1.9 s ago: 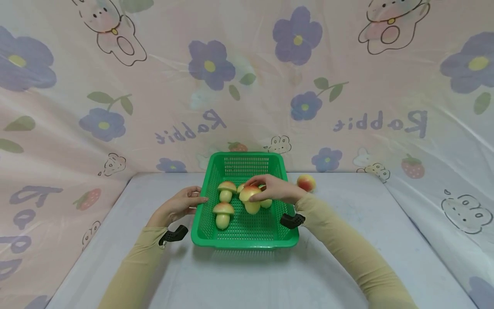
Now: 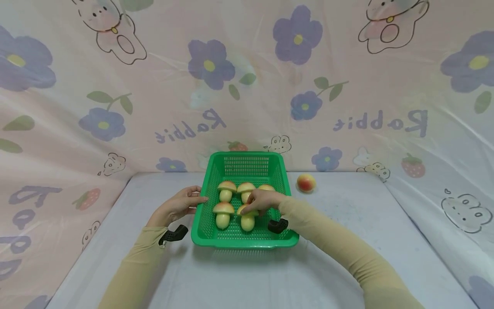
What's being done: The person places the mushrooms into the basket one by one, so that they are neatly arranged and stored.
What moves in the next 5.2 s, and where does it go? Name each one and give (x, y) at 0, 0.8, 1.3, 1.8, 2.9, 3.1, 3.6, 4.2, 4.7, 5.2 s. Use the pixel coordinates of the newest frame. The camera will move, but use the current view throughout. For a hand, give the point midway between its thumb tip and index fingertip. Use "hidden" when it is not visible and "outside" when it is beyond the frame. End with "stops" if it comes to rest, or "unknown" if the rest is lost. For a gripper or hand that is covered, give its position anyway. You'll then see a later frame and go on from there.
right hand: (247, 215) (246, 210) (250, 196) (261, 187) (314, 177) (320, 176) (326, 178) (322, 181) (314, 179) (309, 181)

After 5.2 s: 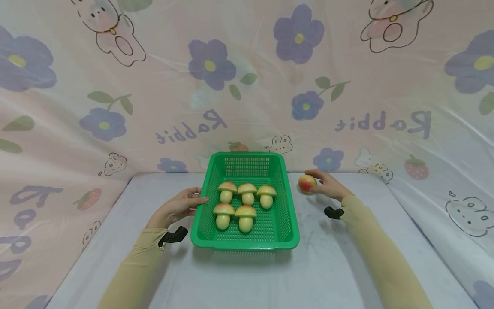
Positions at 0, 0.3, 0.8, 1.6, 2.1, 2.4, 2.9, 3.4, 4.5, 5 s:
yellow toy mushroom with red-tipped cap: (307, 184) (308, 184) (308, 187) (309, 189) (310, 190) (315, 191) (318, 191) (319, 189) (307, 190) (290, 194)
right hand: (310, 182) (310, 183) (312, 186) (311, 188) (312, 190) (316, 190) (319, 190) (320, 190) (308, 189) (291, 193)

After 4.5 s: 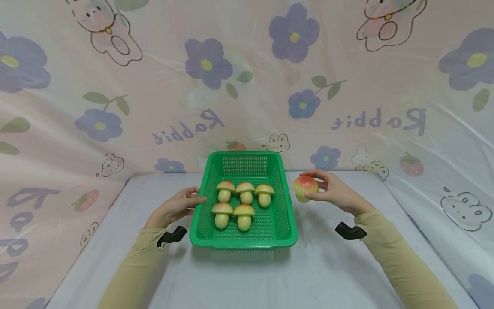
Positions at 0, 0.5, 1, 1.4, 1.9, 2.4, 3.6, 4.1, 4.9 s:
yellow toy mushroom with red-tipped cap: (305, 188) (289, 192) (278, 198) (273, 199) (266, 202) (262, 205) (265, 212) (266, 214) (269, 217)
right hand: (306, 187) (290, 191) (278, 198) (272, 198) (264, 200) (261, 203) (262, 207) (264, 209) (265, 212)

